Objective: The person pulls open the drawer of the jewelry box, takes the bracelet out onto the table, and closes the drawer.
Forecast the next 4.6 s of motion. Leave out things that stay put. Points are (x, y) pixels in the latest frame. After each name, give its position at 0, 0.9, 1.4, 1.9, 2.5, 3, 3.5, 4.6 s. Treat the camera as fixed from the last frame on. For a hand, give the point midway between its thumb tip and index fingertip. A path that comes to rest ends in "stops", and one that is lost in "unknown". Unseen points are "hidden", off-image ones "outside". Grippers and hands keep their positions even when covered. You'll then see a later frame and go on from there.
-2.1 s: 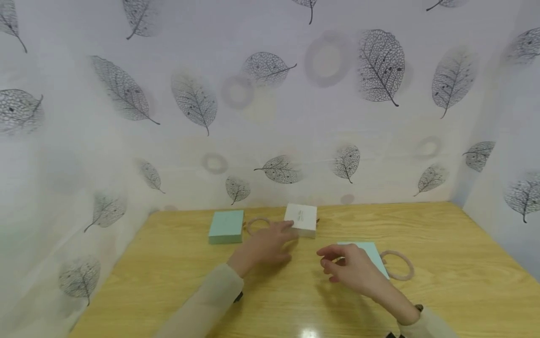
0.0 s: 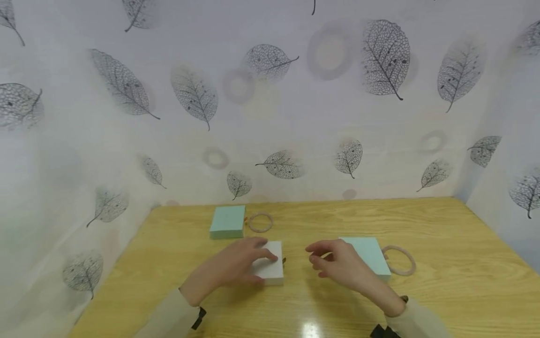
white jewelry box with sliding drawer: (267, 262) (241, 263) stops
left hand: (270, 272) (242, 275) stops
right hand: (308, 257) (268, 259) (257, 257) (255, 258) (256, 258) (261, 258) (262, 257) (264, 256)

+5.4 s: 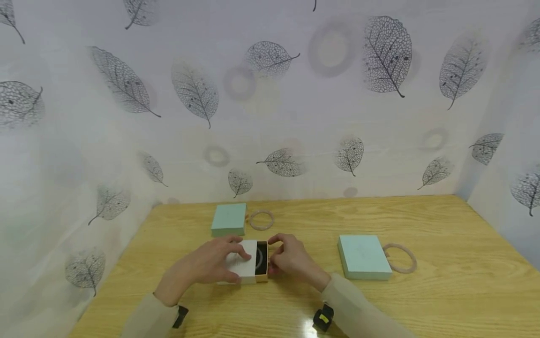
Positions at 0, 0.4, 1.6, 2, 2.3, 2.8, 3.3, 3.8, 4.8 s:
right hand: (269, 254) (271, 254) (277, 253) (281, 253) (281, 252) (283, 252) (287, 252) stops

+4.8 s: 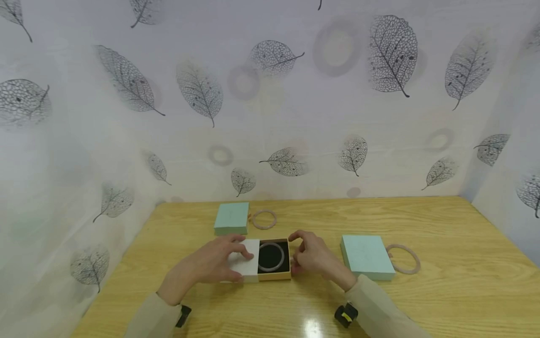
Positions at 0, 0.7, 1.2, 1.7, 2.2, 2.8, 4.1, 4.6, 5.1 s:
pale pink bangle bracelet: (271, 256) (271, 256) (271, 256) (271, 256) (276, 257) (279, 251) (305, 232) (317, 225) (324, 220)
right hand: (292, 250) (296, 251) (298, 249) (286, 254) (289, 254) (286, 244) (314, 225) (327, 218) (333, 214)

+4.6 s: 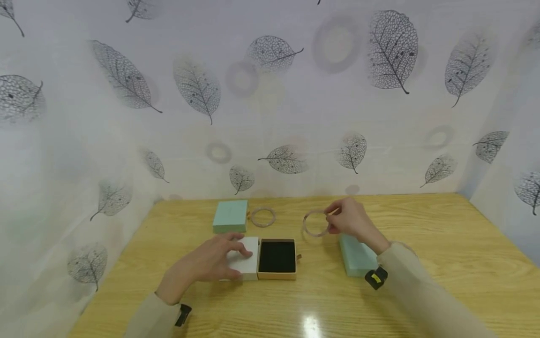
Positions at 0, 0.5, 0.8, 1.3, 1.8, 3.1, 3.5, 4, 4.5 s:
pale pink bangle bracelet: (316, 223) (323, 218) (329, 217) (334, 216) stops
right hand: (326, 216) (332, 212) (338, 212) (343, 211) (346, 209) (347, 208) (346, 206) (320, 216) (303, 242)

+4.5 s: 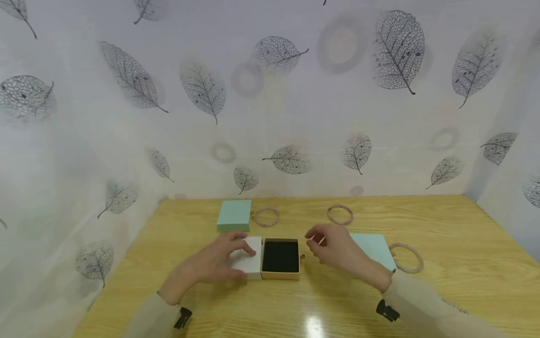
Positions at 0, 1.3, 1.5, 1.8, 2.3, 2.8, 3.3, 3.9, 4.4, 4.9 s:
right hand: (306, 242) (299, 255) (299, 255) (298, 254) stops

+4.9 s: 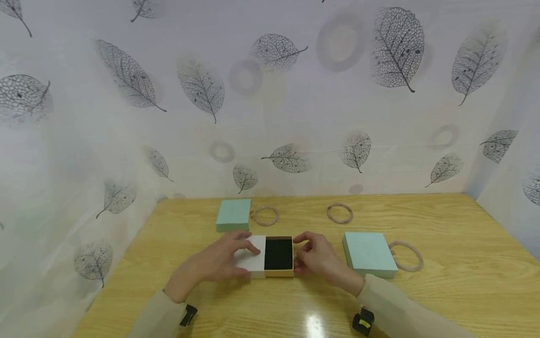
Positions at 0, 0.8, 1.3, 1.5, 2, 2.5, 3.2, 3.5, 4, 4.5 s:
right hand: (296, 250) (294, 250) (291, 250) (290, 250) (289, 250) (287, 250) (283, 249) (282, 250) (281, 250) (277, 250)

